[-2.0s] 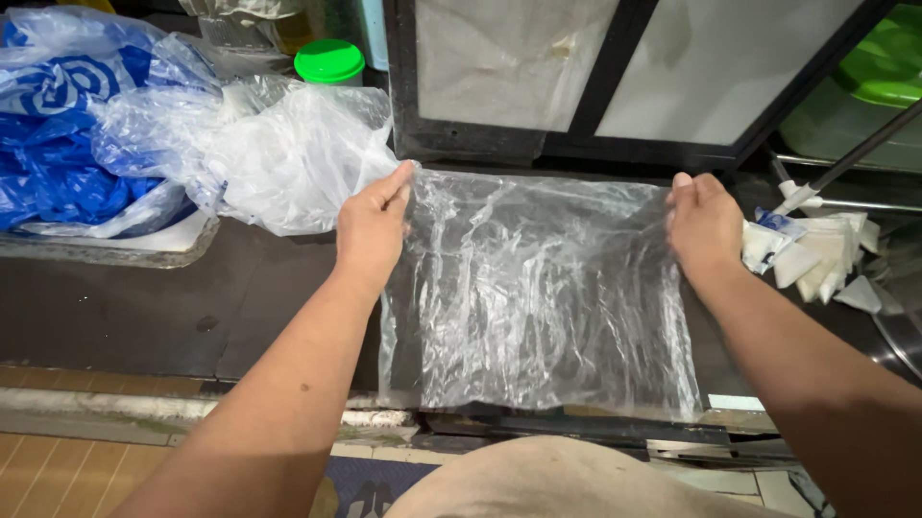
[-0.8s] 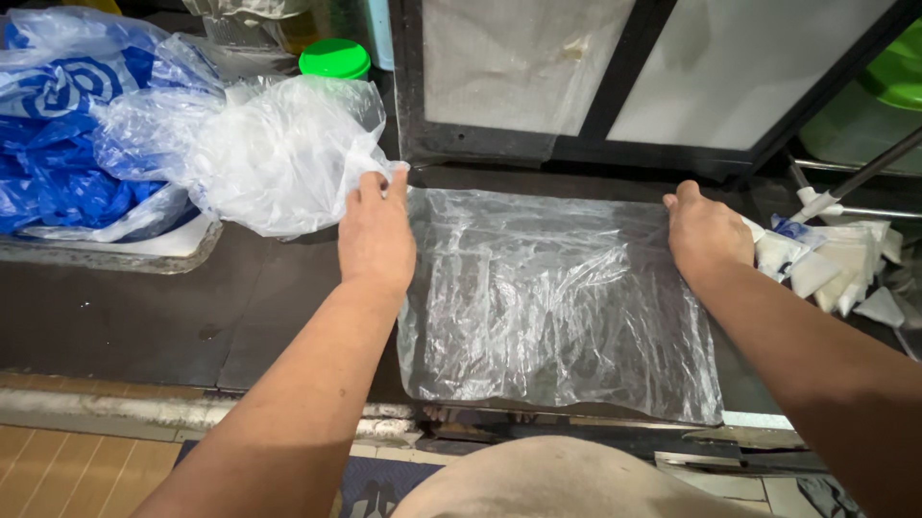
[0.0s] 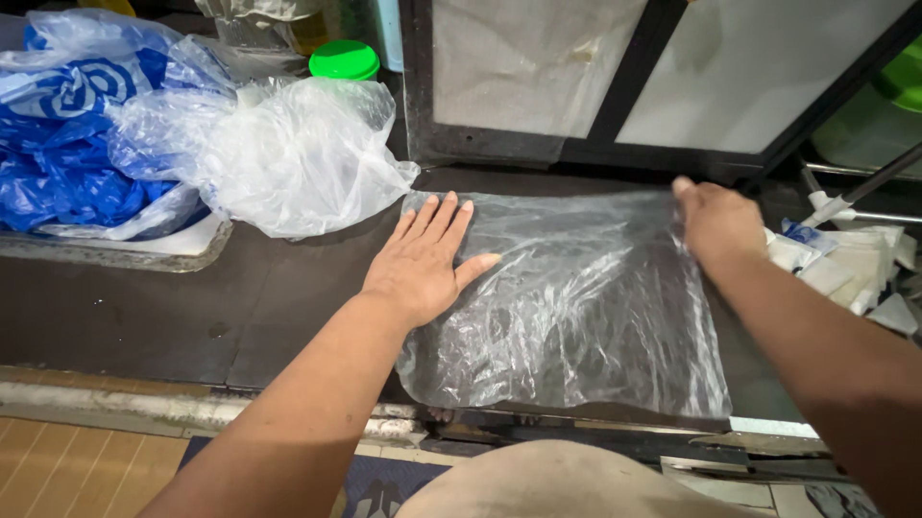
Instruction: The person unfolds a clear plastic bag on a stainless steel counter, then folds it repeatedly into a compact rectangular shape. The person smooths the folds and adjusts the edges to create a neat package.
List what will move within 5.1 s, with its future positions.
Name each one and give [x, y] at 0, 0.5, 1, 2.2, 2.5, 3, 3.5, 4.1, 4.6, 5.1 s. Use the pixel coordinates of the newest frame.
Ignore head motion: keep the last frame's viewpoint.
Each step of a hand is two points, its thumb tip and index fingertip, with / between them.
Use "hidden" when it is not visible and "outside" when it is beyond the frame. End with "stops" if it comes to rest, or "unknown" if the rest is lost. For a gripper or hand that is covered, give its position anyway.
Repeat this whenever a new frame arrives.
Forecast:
clear plastic bag: [559, 302] [552, 298] [559, 299] [551, 297] [548, 282] [545, 257] [545, 251] stops
right hand: [673, 174]/[687, 197] [679, 206]/[694, 231] [679, 223]/[700, 237] [601, 280]/[602, 233] [587, 299]/[595, 247] [590, 283]/[605, 222] [620, 263]/[631, 215] [671, 358]/[667, 328] [733, 331]/[728, 312] [690, 259]/[689, 261]

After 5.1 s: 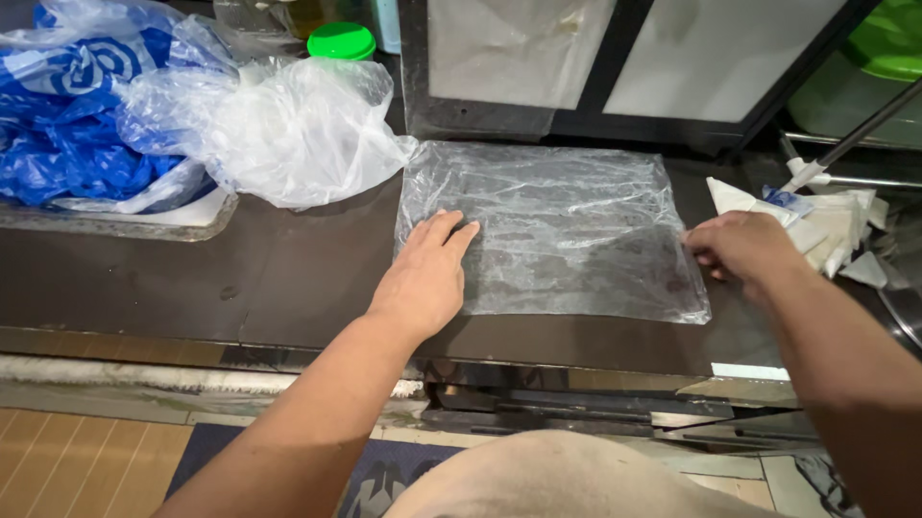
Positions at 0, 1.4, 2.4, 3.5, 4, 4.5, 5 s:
left hand: [453, 264]/[473, 222] [457, 266]/[471, 223] [453, 263]/[469, 224] [451, 268]/[467, 225] [459, 273]/[473, 249] [461, 272]/[470, 221] [476, 274]/[456, 217]
right hand: [686, 236]/[685, 239] [701, 283]/[697, 277] [685, 230]/[697, 243] [688, 322]/[711, 331] [688, 322]/[696, 264] [594, 274]/[615, 224] [656, 276]/[686, 230]

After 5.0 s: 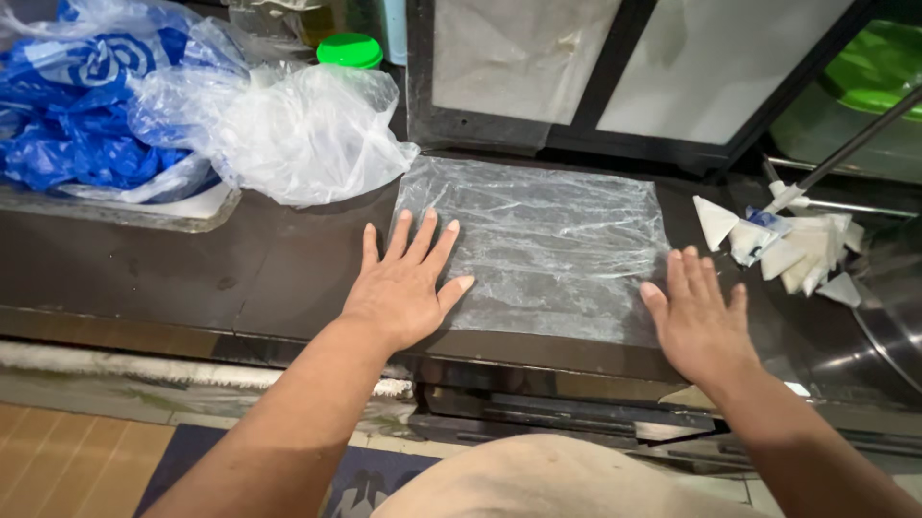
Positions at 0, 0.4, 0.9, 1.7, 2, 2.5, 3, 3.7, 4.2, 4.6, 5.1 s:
clear plastic bag: [532, 249] [534, 249] [533, 246] [535, 225] [536, 245] [533, 264] [544, 260] [540, 270] stops
left hand: [468, 279]/[451, 223] [466, 273]/[446, 217] [429, 318]/[427, 297] [398, 232]/[405, 245] [396, 223]/[400, 247] [394, 221]/[396, 263] [406, 238]/[399, 245] [404, 235]/[394, 244] [408, 239]/[394, 224] [397, 233]/[386, 220] [469, 251]/[451, 217]
right hand: [643, 288]/[673, 245] [643, 356]/[650, 326] [671, 310]/[673, 303] [693, 260]/[673, 262] [699, 239]/[679, 258] [675, 247]/[667, 280] [692, 260]/[675, 278] [673, 264]/[665, 288] [669, 253]/[677, 282] stops

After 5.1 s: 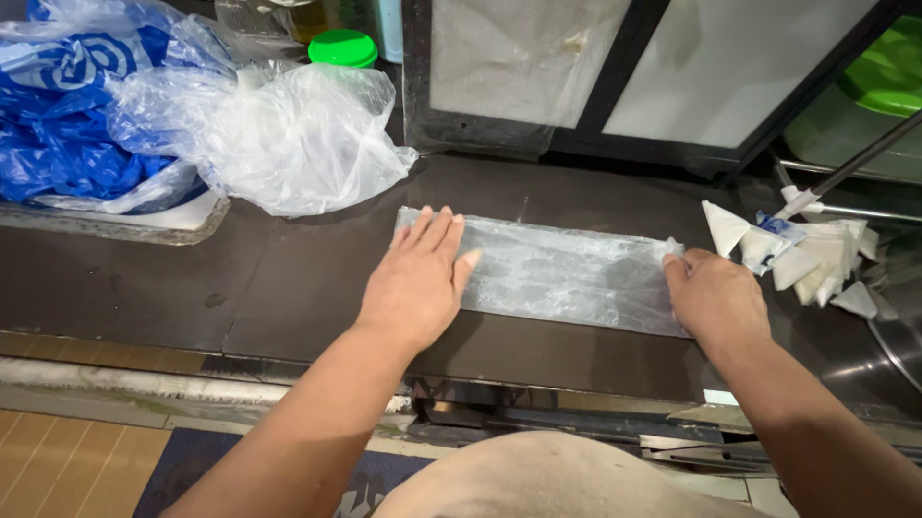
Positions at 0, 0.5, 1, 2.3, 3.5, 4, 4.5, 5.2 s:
clear plastic bag: [542, 273] [542, 270] [543, 273] [563, 279] [558, 277] [558, 276] [551, 276] [547, 257]
left hand: [473, 254]/[455, 219] [475, 271]/[449, 220] [475, 274]/[450, 220] [471, 272]/[469, 227] [473, 266]/[450, 212] [442, 257]/[431, 208] [461, 317]/[450, 295] [444, 288]/[441, 263]
right hand: [670, 259]/[681, 279] [674, 256]/[684, 265] [671, 264]/[696, 277] [512, 279]/[521, 229] [658, 290]/[671, 244] [678, 287]/[696, 247] [647, 346]/[647, 321] [677, 303]/[681, 295]

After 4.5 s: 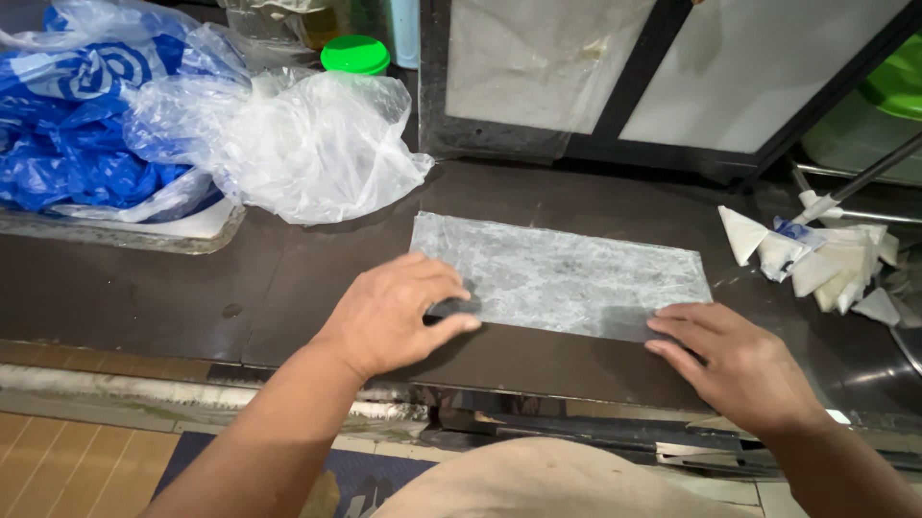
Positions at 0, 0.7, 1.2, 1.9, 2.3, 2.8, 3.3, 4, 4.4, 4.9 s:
clear plastic bag: [559, 279] [554, 260] [558, 256] [555, 254] [557, 255] [553, 254] [560, 252] stops
left hand: [469, 321]/[458, 299] [452, 292]/[448, 266] [415, 236]/[406, 212] [416, 216]/[407, 188] [411, 227]/[419, 199] [425, 214]/[415, 203] [470, 241]/[461, 199] [472, 258]/[458, 218] stops
right hand: [656, 349]/[656, 323] [686, 306]/[689, 297] [698, 263]/[697, 283] [692, 245]/[703, 257] [685, 246]/[701, 255] [678, 249]/[699, 249] [677, 248]/[698, 248] [679, 250]/[701, 245] [679, 249]/[707, 244] [695, 251]/[714, 254]

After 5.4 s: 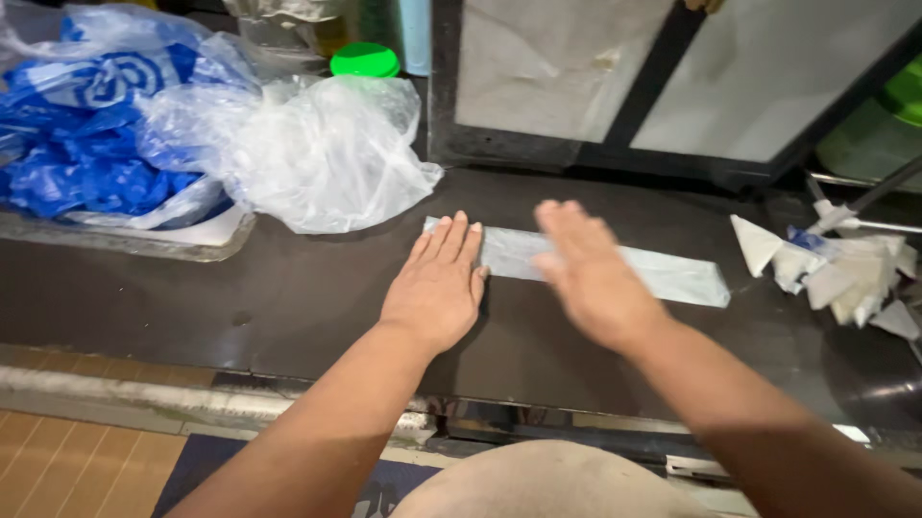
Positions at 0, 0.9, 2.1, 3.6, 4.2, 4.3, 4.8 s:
left hand: [481, 269]/[474, 226] [478, 268]/[471, 225] [459, 261]/[453, 219] [428, 235]/[421, 245] [424, 248]/[421, 231] [420, 251]/[417, 227] [421, 253]/[416, 225]
right hand: [544, 263]/[549, 213] [629, 289]/[634, 240] [691, 300]/[699, 256] [490, 264]/[450, 244] [482, 283]/[438, 260] [481, 284]/[434, 261] [490, 285]/[432, 262]

